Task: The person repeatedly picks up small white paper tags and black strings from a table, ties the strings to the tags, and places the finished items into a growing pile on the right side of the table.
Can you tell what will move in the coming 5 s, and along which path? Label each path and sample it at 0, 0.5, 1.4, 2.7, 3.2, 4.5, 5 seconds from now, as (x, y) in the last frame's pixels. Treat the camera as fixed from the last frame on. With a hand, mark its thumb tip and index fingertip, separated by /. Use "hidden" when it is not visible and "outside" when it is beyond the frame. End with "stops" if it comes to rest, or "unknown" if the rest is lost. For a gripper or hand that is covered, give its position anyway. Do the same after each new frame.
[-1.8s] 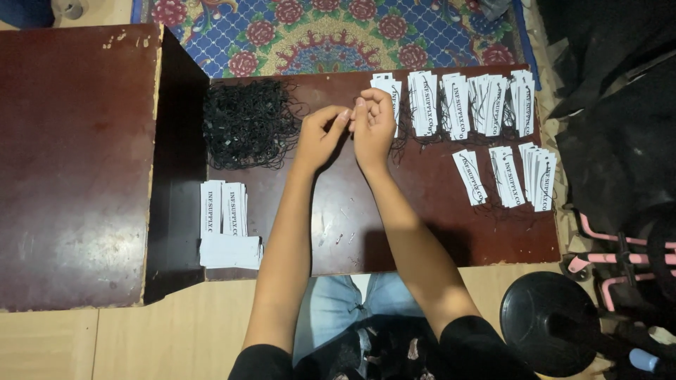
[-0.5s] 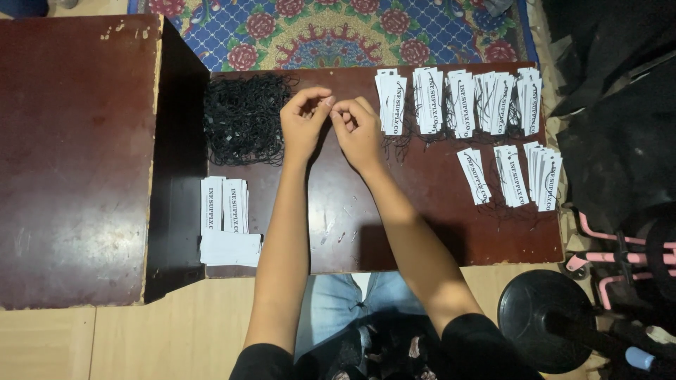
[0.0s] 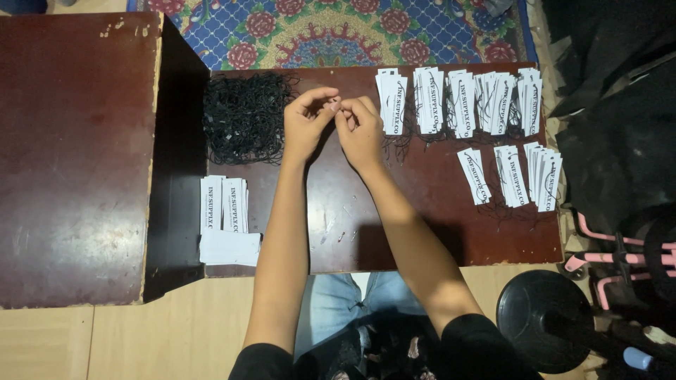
white paper tag: (233, 205) (233, 205) (231, 203) (349, 112) (350, 111) (331, 110) (334, 110)
left hand: (341, 103)/(337, 88) (328, 94)/(330, 87) (342, 107)/(344, 103) (342, 106)/(341, 86) (340, 106)/(338, 81) (312, 93)/(305, 82) (317, 90)/(307, 81)
right hand: (339, 111)/(336, 109) (341, 107)/(347, 91) (234, 202)/(232, 170) (357, 108)/(351, 97) (354, 107)/(348, 97) (332, 132)/(330, 136) (337, 121)/(341, 120)

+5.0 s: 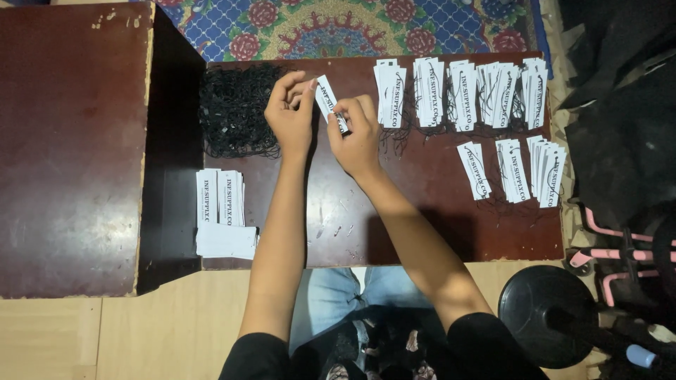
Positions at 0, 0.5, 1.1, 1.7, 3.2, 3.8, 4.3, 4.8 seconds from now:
white paper tag: (331, 103) (332, 104) (395, 111) (473, 163) stops
black string: (325, 108) (328, 108) (387, 126) (472, 179) hidden hidden (473, 182) (473, 182)
left hand: (314, 83)/(303, 73) (315, 83)/(303, 74) (312, 76)/(317, 74) (318, 77)/(323, 75) (314, 79)/(320, 78) (294, 78)/(303, 78) (274, 78)/(281, 75) (261, 77)/(270, 74)
right hand: (334, 115)/(337, 114) (327, 115)/(340, 110) (388, 120)/(399, 117) (467, 174)/(480, 174) (489, 162)/(503, 161) (499, 156)/(499, 161) (371, 163)/(373, 153) (301, 116)/(299, 98)

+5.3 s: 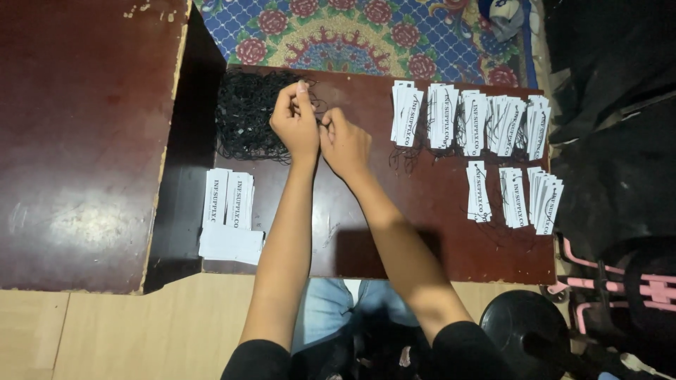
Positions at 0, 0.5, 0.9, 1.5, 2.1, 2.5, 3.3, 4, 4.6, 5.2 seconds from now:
black string: (318, 114) (322, 116) (322, 116) (330, 129) (336, 129) (342, 126) (341, 125) (329, 127) (332, 124) (333, 122)
left hand: (300, 84)/(307, 85) (306, 86)/(313, 86) (308, 88)/(315, 90) (315, 90)/(321, 93) (321, 91)/(327, 96) (304, 86)/(309, 90) (345, 99)/(354, 99) (319, 89)/(321, 81) (318, 89)/(316, 77) (332, 95)/(332, 83)
right hand: (323, 130)/(327, 124) (332, 127)/(333, 123) (330, 123)/(327, 116) (335, 133)/(334, 128) (348, 122)/(343, 116) (380, 115)/(374, 107) (348, 137)/(338, 132) (338, 158)/(341, 171) (335, 172)/(342, 179) (319, 160)/(323, 156)

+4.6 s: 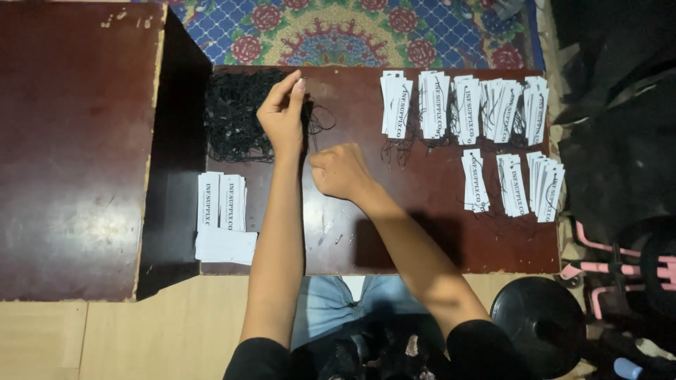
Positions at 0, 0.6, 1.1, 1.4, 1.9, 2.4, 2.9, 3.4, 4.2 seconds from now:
black string: (318, 119) (318, 117) (336, 109) (333, 109) (333, 109) (325, 99) (336, 104) (337, 102) (341, 109)
white paper tag: (231, 203) (231, 203) (231, 203) (231, 203) (229, 191) (326, 117) (342, 134) (345, 132) (349, 123)
left hand: (300, 84)/(298, 72) (315, 89)/(314, 77) (335, 104)/(342, 93) (333, 102)/(339, 90) (334, 100)/(339, 89) (331, 95)/(337, 93) (343, 99)/(341, 91) (336, 96)/(339, 99) (344, 101)/(343, 118)
right hand: (325, 167)/(332, 174) (305, 157)/(309, 152) (248, 180)/(261, 176) (223, 204)/(230, 168) (238, 181)/(231, 159) (332, 107)/(332, 88) (348, 123)/(360, 100) (351, 120)/(347, 100) (354, 115)/(351, 103)

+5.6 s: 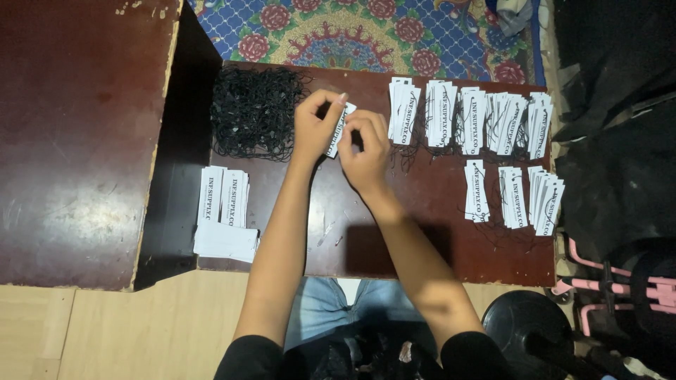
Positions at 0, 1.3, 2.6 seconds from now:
black string: (344, 119) (321, 112) (338, 115)
white paper tag: (339, 131) (319, 105) (355, 105)
left hand: (347, 96)/(347, 103) (302, 78)/(300, 82) (311, 86)/(328, 94)
right hand: (348, 125)/(347, 134) (323, 134)/(335, 122) (352, 122)/(357, 115)

